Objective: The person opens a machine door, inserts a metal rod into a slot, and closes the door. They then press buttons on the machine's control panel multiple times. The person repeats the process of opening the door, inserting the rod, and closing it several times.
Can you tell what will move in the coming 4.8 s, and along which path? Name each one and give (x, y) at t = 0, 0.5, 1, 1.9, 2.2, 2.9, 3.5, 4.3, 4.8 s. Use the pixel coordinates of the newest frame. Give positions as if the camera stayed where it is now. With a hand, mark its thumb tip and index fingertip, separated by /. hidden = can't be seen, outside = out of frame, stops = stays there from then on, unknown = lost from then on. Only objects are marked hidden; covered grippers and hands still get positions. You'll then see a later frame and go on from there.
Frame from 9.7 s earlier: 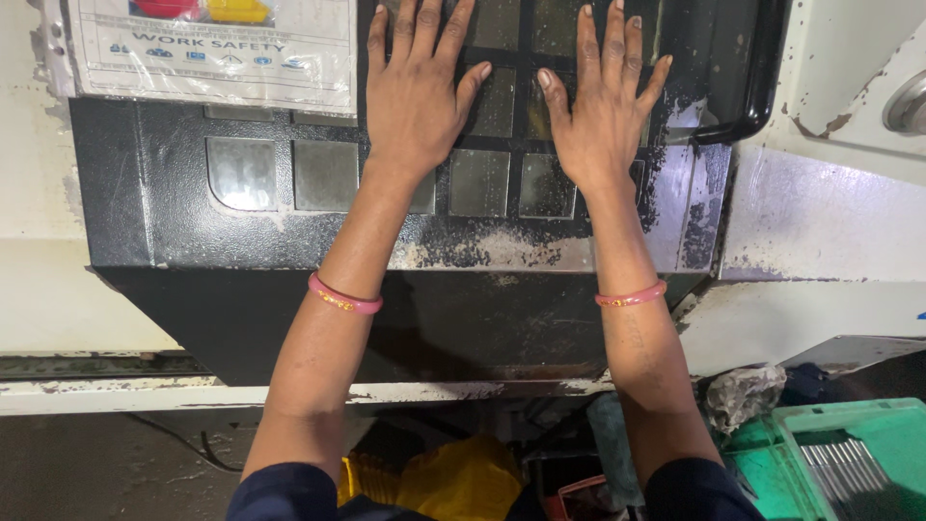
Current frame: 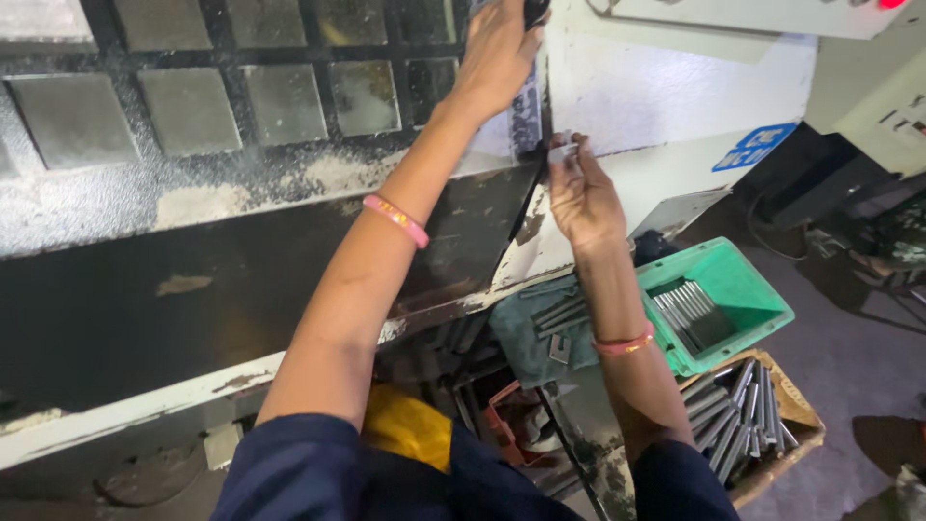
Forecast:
short metal rod: (563, 152) (561, 149) (532, 124) outside outside outside (521, 1) (519, 10) outside
left hand: (549, 23)/outside (531, 44)/outside (496, 47)/outside (504, 55)/outside (486, 38)/outside (458, 30)/outside outside outside outside
right hand: (588, 146)/(578, 141) (585, 141)/(574, 136) (559, 117)/(551, 111) outside outside (523, 10)/outside (507, 11)/outside (502, 27)/outside outside

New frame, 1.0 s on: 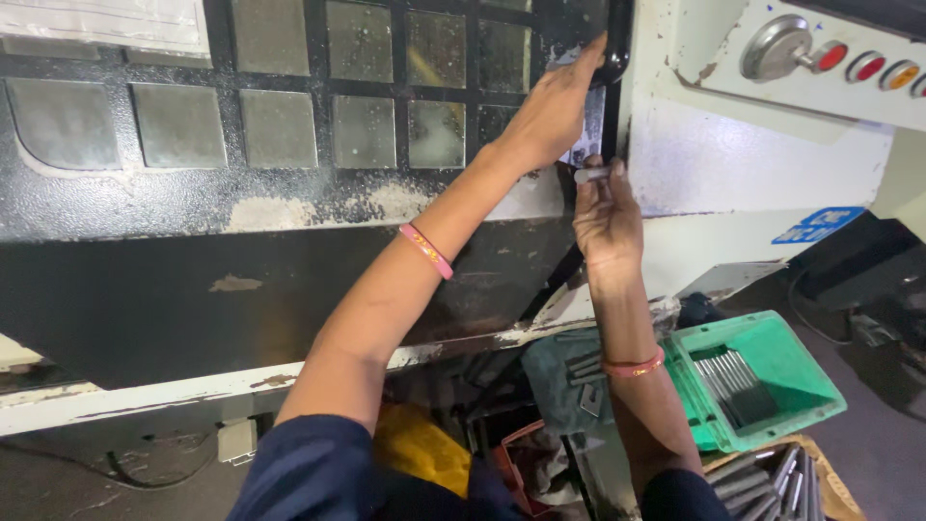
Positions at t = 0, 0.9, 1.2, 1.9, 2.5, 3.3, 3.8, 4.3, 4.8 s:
short metal rod: (592, 174) (661, 33) (627, 44) (618, 53) (603, 58) (600, 67) (560, 25) (554, 34) (582, 54)
left hand: (567, 97)/(602, 31) (576, 105)/(600, 41) (561, 88)/(572, 26) (535, 78)/outside (446, 38)/outside (437, 39)/outside (436, 35)/outside (435, 38)/outside (503, 63)/outside
right hand: (621, 170)/(613, 163) (621, 33)/(642, 15) (607, 46)/outside (601, 65)/outside (587, 66)/outside (578, 80)/(620, 10) (565, 43)/outside (571, 56)/outside (570, 46)/(576, 5)

